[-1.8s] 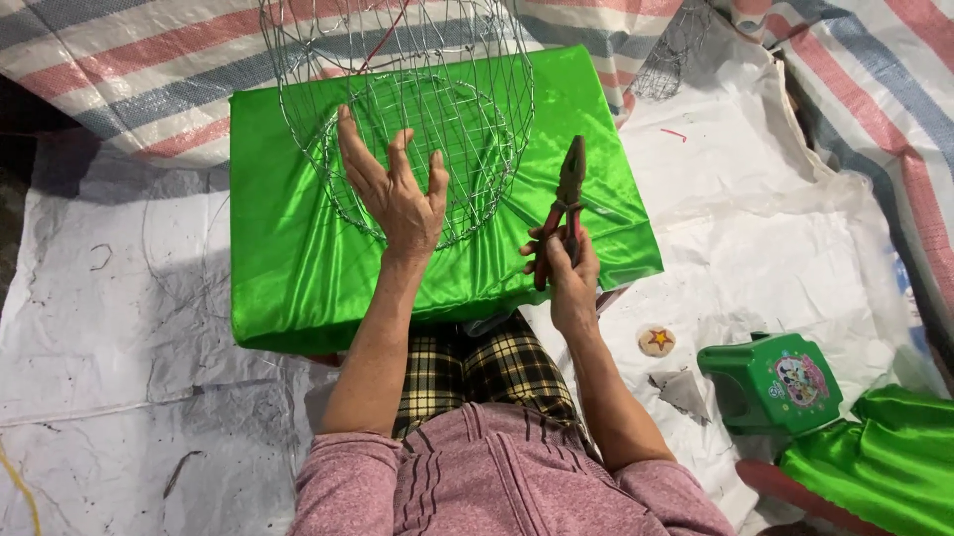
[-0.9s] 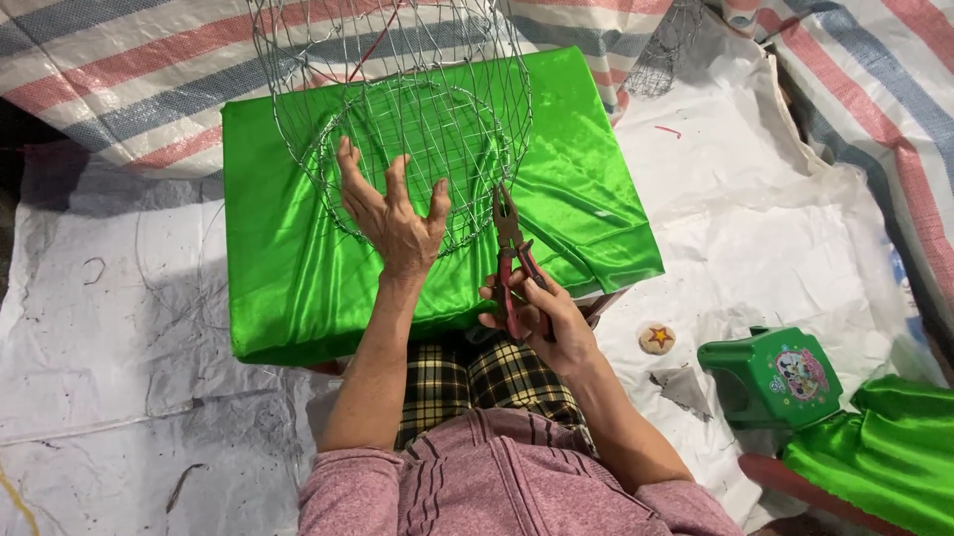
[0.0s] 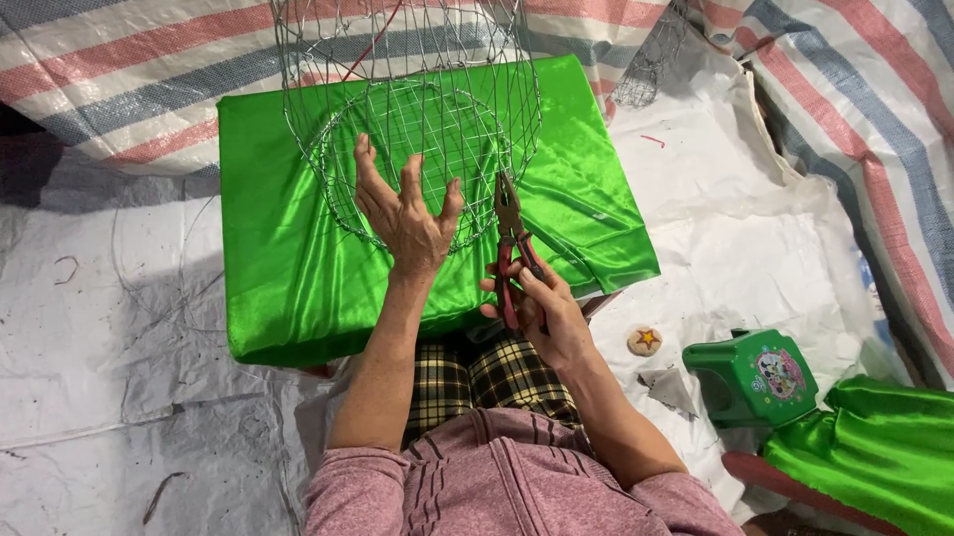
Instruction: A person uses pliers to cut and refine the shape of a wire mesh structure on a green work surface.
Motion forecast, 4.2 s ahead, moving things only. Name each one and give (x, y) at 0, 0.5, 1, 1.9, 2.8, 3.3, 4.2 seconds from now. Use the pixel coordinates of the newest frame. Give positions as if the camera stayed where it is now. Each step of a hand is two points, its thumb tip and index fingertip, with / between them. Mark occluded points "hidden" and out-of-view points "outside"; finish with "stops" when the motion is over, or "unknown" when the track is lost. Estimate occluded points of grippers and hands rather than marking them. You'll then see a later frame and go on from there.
wire mesh cage: (408, 104) (407, 105) (408, 103) (406, 105) (404, 88) (405, 88) (425, 83)
red-handled pliers: (513, 244) (533, 243) (515, 241) (517, 242) (550, 198) (570, 192) (578, 66)
left hand: (456, 178)/(420, 158) (453, 176)/(419, 158) (451, 171)/(422, 154) (448, 171)/(425, 155) (452, 170)/(424, 153) (451, 170)/(424, 156) (371, 161)/(326, 137)
right hand: (525, 270)/(514, 271) (529, 270)/(519, 263) (513, 269)/(503, 261) (515, 262)/(505, 260) (537, 224)/(535, 217) (566, 209)/(560, 206) (566, 80)/(570, 80)

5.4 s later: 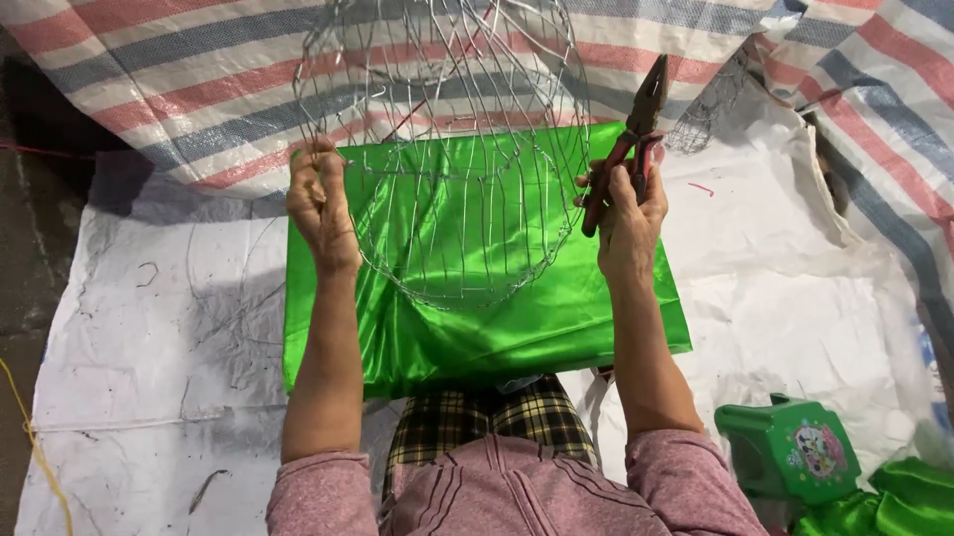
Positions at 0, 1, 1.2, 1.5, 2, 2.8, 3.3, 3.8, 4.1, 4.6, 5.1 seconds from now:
wire mesh cage: (443, 134) (447, 145) (437, 141) (449, 143) (454, 161) (463, 153) stops
red-handled pliers: (634, 141) (608, 237) (635, 238) (640, 239) (647, 237) (654, 166) (671, 177) (580, 250) (559, 245) (569, 238) (557, 228)
left hand: (331, 159)/(342, 163) (321, 151)/(343, 163) (309, 139)/(333, 160) (321, 133)/(342, 149) (347, 142)/(361, 134) (368, 148)/(372, 149) (374, 204)/(329, 151) (427, 234)/(385, 202) (425, 239)/(396, 211) stops
right hand: (621, 166)/(623, 158) (592, 249)/(591, 247) (619, 249)/(618, 244) (626, 249)/(625, 245) (634, 248)/(633, 243) (640, 174)/(640, 177) (657, 188)/(657, 190) (571, 284)/(566, 272) (560, 278)/(551, 278) (564, 271)/(557, 275) (554, 261)/(557, 255)

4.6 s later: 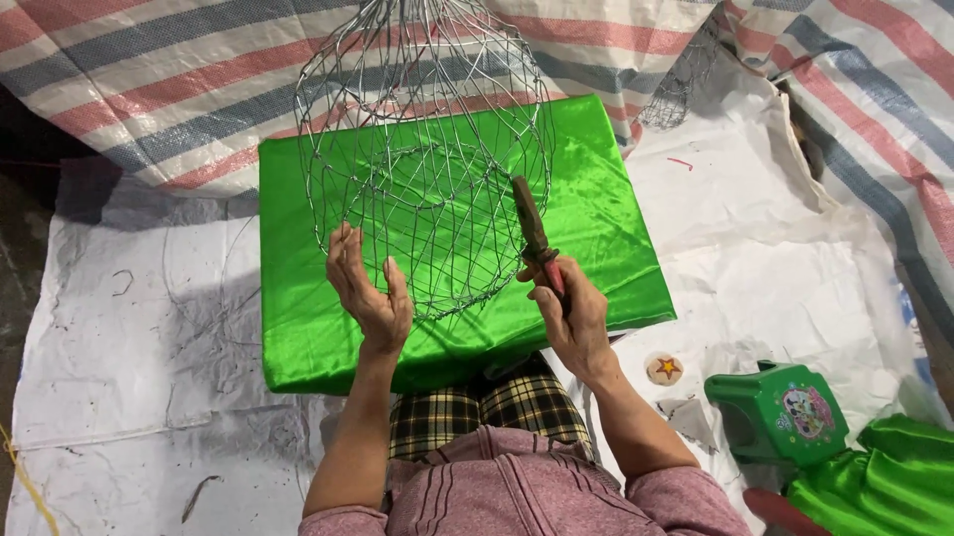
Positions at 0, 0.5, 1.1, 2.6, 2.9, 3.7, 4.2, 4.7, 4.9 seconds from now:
red-handled pliers: (538, 246) (527, 232) (540, 240) (553, 235) (552, 226) (544, 218) (542, 217) (540, 215) (543, 230)
left hand: (388, 255)/(361, 229) (387, 256)/(361, 230) (384, 257)/(360, 228) (468, 252)/(437, 221) (472, 241)/(442, 223) (446, 244)/(446, 240) stops
right hand: (535, 282)/(529, 285) (526, 267)/(530, 261) (533, 276)/(529, 272) (561, 266)/(559, 273) (562, 270)/(562, 269) (550, 258)/(554, 246) (555, 255)/(551, 225) (545, 256)/(545, 221) (549, 272)/(543, 241)

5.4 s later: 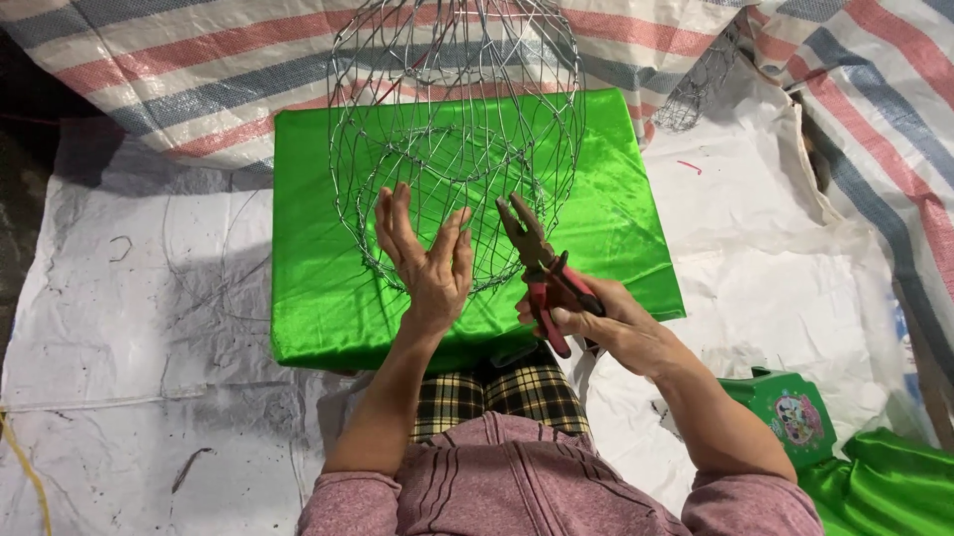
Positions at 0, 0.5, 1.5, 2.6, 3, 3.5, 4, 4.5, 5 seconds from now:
wire mesh cage: (453, 134) (452, 139) (449, 139) (452, 137) (451, 134) (452, 136) (446, 141) (443, 141) (442, 153)
red-handled pliers: (543, 268) (536, 244) (534, 244) (513, 265) (513, 266) (500, 279) (498, 277) (557, 309) (505, 331)
left hand: (462, 225)/(468, 210) (465, 231)/(474, 214) (462, 230)/(473, 213) (458, 232)/(467, 213) (458, 230)/(465, 213) (459, 229)/(462, 212) (460, 225)/(460, 213) (448, 231)/(446, 208) (444, 227)/(445, 200)
right hand: (552, 309)/(539, 300) (529, 289)/(539, 247) (524, 282)/(529, 246) (526, 297)/(498, 273) (523, 299)/(499, 277) (519, 311)/(485, 280) (526, 304)/(491, 284) (557, 337)/(538, 302) (519, 359)/(495, 338)

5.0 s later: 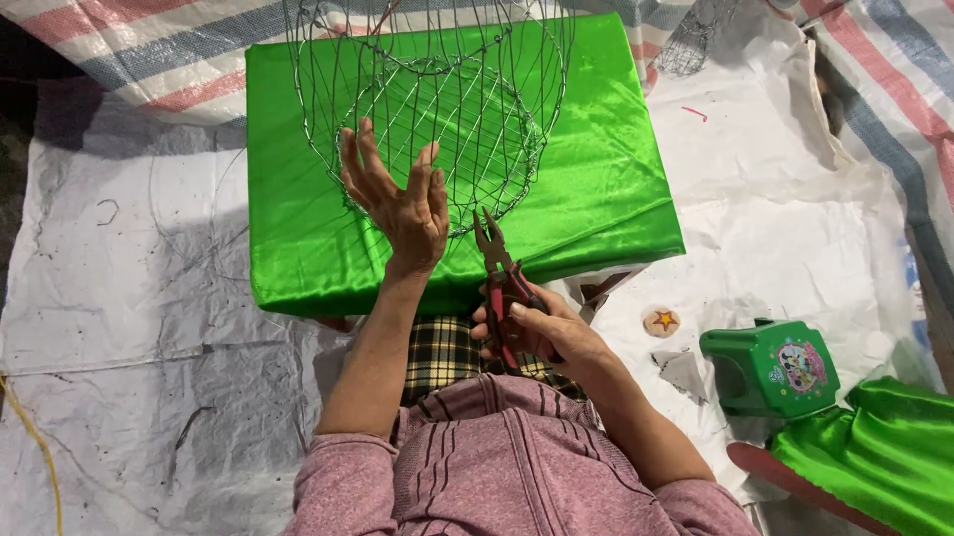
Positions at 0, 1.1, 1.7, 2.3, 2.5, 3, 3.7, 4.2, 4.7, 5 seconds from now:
right hand: (515, 306)/(491, 287) (522, 291)/(503, 283) (503, 290)/(490, 289) (504, 292)/(492, 288) (501, 291)/(489, 287) (495, 285)/(487, 278) (505, 296)/(493, 287) (515, 298)/(497, 281) (516, 284)/(499, 273) (524, 282)/(505, 274)

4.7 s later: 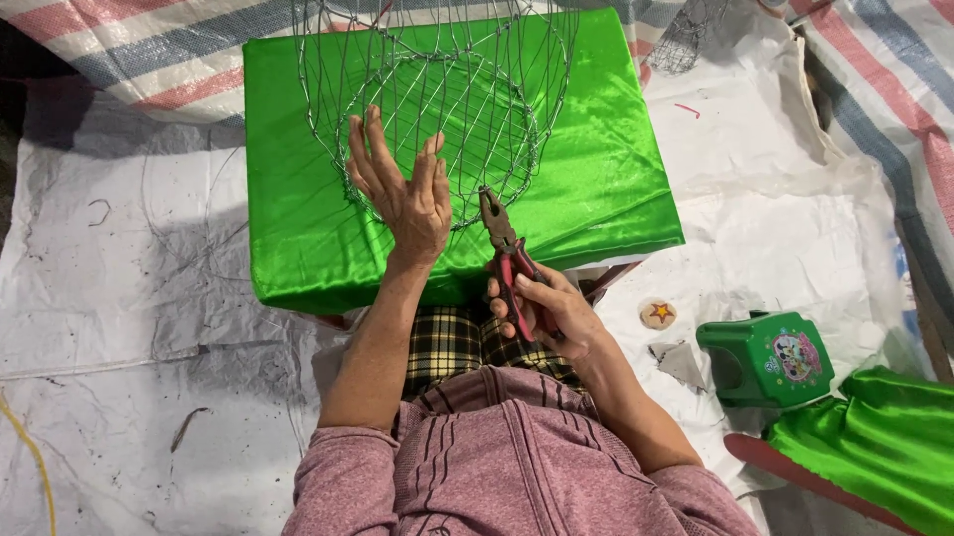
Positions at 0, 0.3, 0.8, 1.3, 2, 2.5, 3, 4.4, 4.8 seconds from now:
wire mesh cage: (435, 86) (434, 85) (432, 86) (432, 83) (434, 78) (429, 82) (432, 87) (422, 69) (421, 80)
red-handled pliers: (508, 256) (514, 257) (522, 250) (509, 247) (529, 250) (532, 249) (527, 240) (533, 225) (537, 236)
left hand: (438, 158)/(440, 133) (435, 158)/(437, 132) (435, 157)/(438, 133) (433, 159)/(436, 131) (436, 160)/(439, 132) (426, 162)/(429, 133) (435, 169)/(437, 133) (427, 172)/(430, 134) (426, 174)/(430, 135)
right hand: (517, 275)/(500, 264) (525, 272)/(505, 265) (517, 286)/(511, 268) (505, 281)/(502, 263) (516, 267)/(510, 259) (525, 280)/(517, 275) (515, 263)/(512, 253) (525, 245)/(523, 234) (526, 265)/(520, 259)

